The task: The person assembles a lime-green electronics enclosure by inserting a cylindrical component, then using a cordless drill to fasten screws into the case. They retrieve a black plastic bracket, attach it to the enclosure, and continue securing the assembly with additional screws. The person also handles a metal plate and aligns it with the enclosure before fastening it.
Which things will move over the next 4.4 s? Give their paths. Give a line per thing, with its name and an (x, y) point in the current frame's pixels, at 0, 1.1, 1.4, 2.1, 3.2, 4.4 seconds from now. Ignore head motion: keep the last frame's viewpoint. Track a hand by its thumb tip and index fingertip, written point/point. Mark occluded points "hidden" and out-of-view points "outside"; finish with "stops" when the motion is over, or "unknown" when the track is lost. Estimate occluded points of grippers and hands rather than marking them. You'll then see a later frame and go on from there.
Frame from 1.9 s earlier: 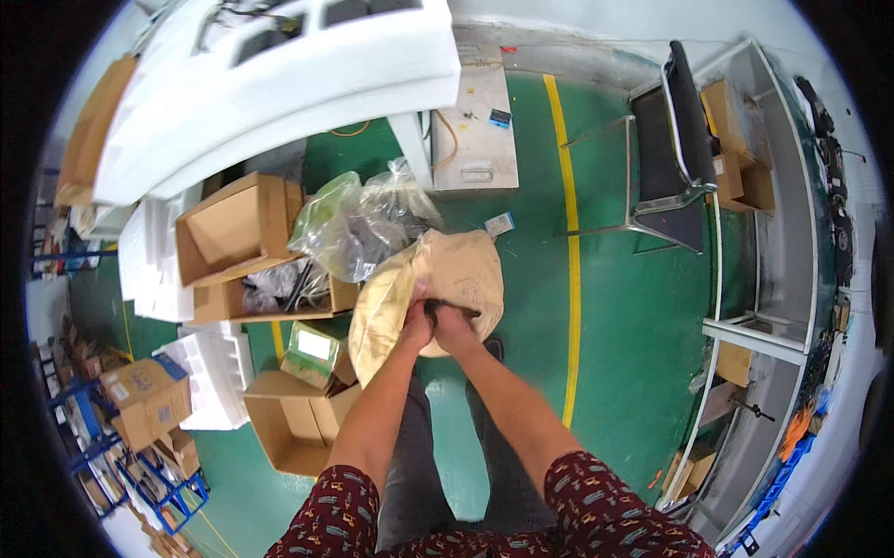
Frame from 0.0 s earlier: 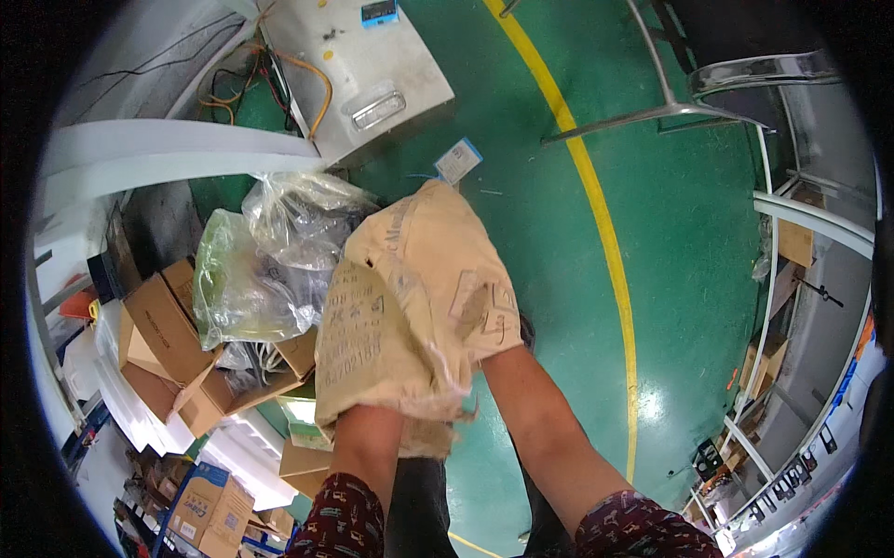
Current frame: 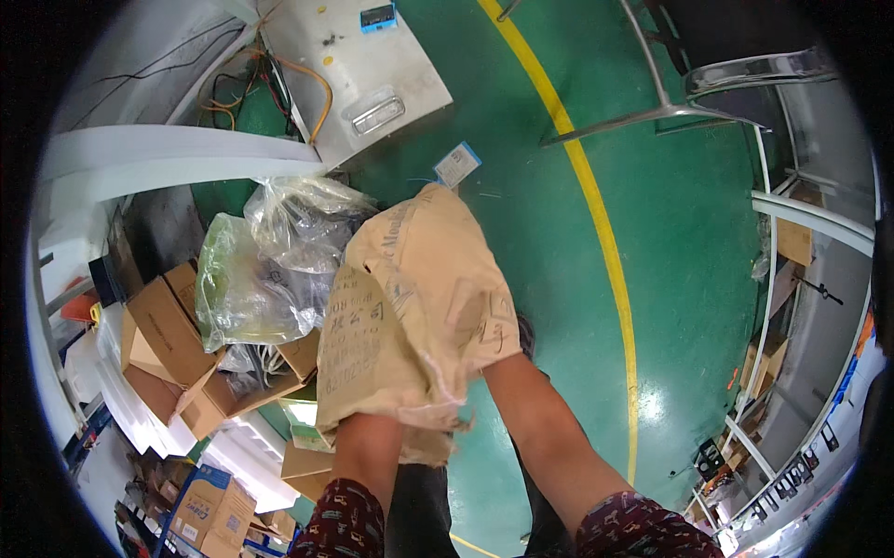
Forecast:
tan woven sack: (416, 310) (395, 325) (395, 325) hidden hidden hidden
bunch of black plastic handle parts: hidden outside hidden outside outside (740, 524)
left hand: (415, 310)/(423, 304) outside unknown
right hand: (442, 276)/(459, 265) outside unknown

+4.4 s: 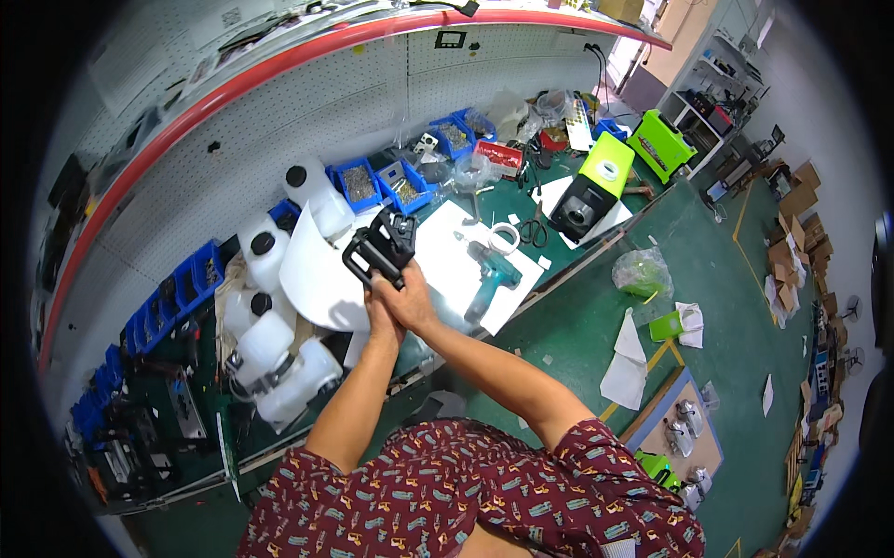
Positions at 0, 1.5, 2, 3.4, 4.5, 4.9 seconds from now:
black U-shaped handle: hidden (482, 203) (503, 186) (544, 196) (633, 174) (620, 154)
black plastic mounting bracket: hidden (525, 208) (535, 199) (546, 185) (624, 167) (618, 149)
left hand: (381, 272)/(392, 266) (482, 204)/(488, 206) (508, 195)/(510, 198) (540, 193)/(524, 170) (625, 192)/(628, 165) (621, 167)/(618, 145)
right hand: (379, 279)/(393, 259) (533, 215)/(525, 209) (541, 187)/(524, 190) (552, 179)/(534, 182) (623, 171)/(623, 169) (629, 140)/(617, 144)

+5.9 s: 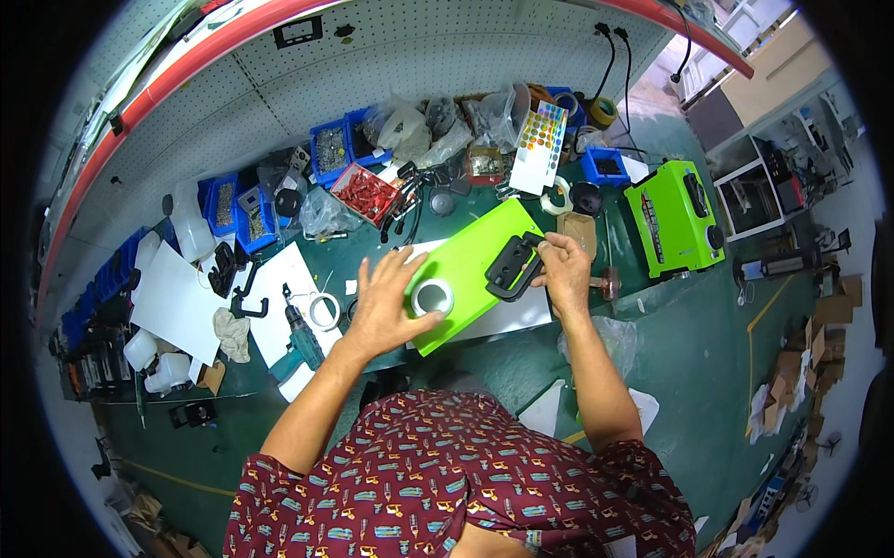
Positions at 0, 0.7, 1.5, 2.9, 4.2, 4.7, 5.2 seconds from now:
black U-shaped handle: (524, 276) (506, 276) hidden hidden (510, 271) stops
teal cordless drill: (303, 342) (303, 342) (303, 342) (303, 342) (305, 342) (222, 324) (336, 336)
small metal screw: hidden hidden hidden hidden (245, 222) (314, 284) (454, 296)
left hand: (440, 318)/(427, 254) (476, 264)/(480, 236) (319, 371)/(309, 342) (324, 374)/(312, 349) (321, 372)/(309, 346) (257, 347)/(259, 336) (361, 375)/(353, 349)
right hand: (541, 244)/(545, 236) (538, 250)/(540, 245) (301, 217)/(303, 214) (274, 236)/(275, 236) (255, 216)/(252, 218) (319, 284)/(318, 277) (463, 298)/(459, 289)

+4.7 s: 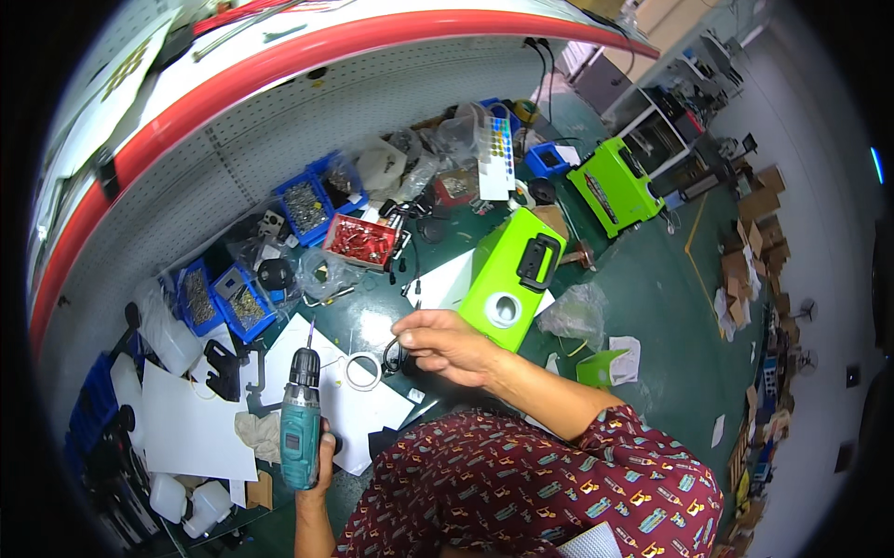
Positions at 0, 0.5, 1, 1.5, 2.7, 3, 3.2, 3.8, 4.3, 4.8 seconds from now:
black U-shaped handle: (550, 265) (550, 265) (550, 265) (550, 265) (532, 280) (528, 281) (529, 280) (528, 280) (528, 280) (520, 291)
black plastic mounting bracket: (534, 259) (534, 259) (534, 259) hidden (514, 272) (510, 273) (511, 271) (512, 270) (513, 267) hidden
teal cordless drill: (300, 425) (455, 375) (525, 340) (493, 323) (467, 324) (470, 313) (474, 309) (485, 300) (505, 279) (565, 221)
small metal screw: (395, 339) (529, 299) (555, 290) (527, 272) (497, 271) (500, 271) (508, 269) (517, 264) hidden hidden
left hand: (331, 434)/(324, 422) (466, 403)/(445, 386) (522, 374)/(503, 366) (495, 352)/(476, 338) (475, 350)/(451, 344) (475, 346)/(457, 337) (477, 343)/(459, 334) (486, 334)/(468, 324) (497, 317)/(482, 308) (535, 258)/(518, 244)
right hand: (404, 336)/(394, 331) (537, 298)/(529, 293) (562, 285)/(548, 287) (534, 267)/(524, 266) (533, 266)/(529, 253) (530, 269)/(525, 255) stops

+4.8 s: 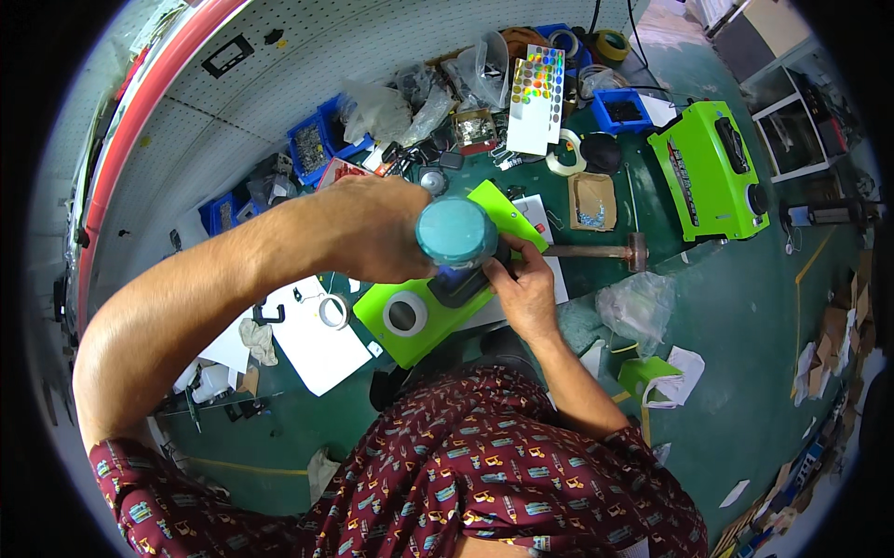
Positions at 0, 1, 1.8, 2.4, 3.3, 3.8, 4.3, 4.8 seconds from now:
teal cordless drill: (455, 234) (461, 234) (293, 377) (283, 396) (260, 366) (343, 388) (351, 379) (332, 356)
small metal screw: hidden hidden hidden hidden (282, 291) (455, 316) (467, 309) (445, 276)
left hand: (421, 275)/(419, 245) (440, 285)/(440, 256) (336, 378)/(323, 368) (314, 406)/(309, 399) (296, 376)/(291, 372) (380, 404)/(377, 376) (388, 395)/(375, 376) (375, 381)/(379, 351)
right hand: (488, 263)/(499, 241) (494, 255)/(503, 235) (337, 242)/(336, 237) (280, 234)/(284, 236) (279, 290)/(287, 287) (465, 310)/(453, 303) (475, 300)/(459, 299) (445, 299)/(435, 251)

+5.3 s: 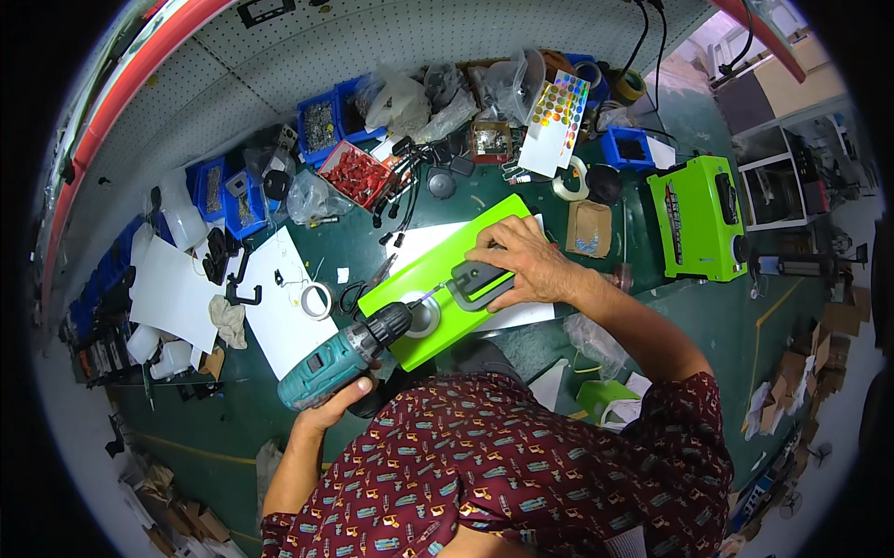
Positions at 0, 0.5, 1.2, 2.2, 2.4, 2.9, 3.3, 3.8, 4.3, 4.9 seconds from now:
black U-shaped handle: (489, 294) (490, 294) (489, 292) (491, 292) (495, 291) (495, 291) (496, 289) (504, 307) (488, 239) (480, 209)
black plastic mounting bracket: (476, 275) (477, 275) hidden (482, 277) (482, 270) (482, 270) (481, 269) (494, 281) (486, 232) hidden
lime-green enclosure: (450, 282) (450, 282) (450, 282) (450, 282) (450, 282) (484, 279) (478, 290) (478, 309) (468, 307) (462, 292)
teal cordless drill: (338, 361) (362, 342) (474, 274) (482, 238) (311, 293) (298, 331) (290, 332) stops
left hand: (370, 384)/(368, 352) (383, 372)/(378, 342) (437, 314)/(426, 289) (458, 297)/(440, 277) (328, 314)/(317, 275) (305, 351)/(284, 337) (383, 317)/(375, 297) (401, 328)/(403, 316) (396, 303)/(411, 312) (399, 287)/(415, 302)
right hand: (498, 312)/(471, 258) (497, 312)/(469, 262) (487, 306)/(466, 263) (498, 297)/(476, 251) (521, 262)/(523, 221) (587, 252)/(575, 253) (543, 215)/(532, 221) (562, 273)/(548, 274) (540, 271)/(529, 291) (529, 253)/(521, 279)

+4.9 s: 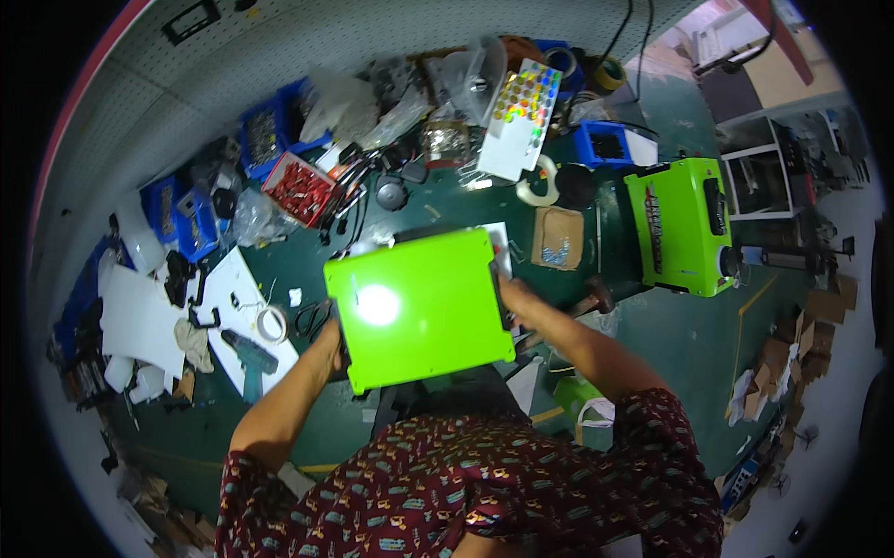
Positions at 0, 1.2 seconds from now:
lime-green enclosure: (420, 308) (424, 278)
left hand: (355, 305)/(372, 319) (377, 368)/(350, 336)
right hand: (491, 265)/(485, 290) (378, 355)/(356, 295)

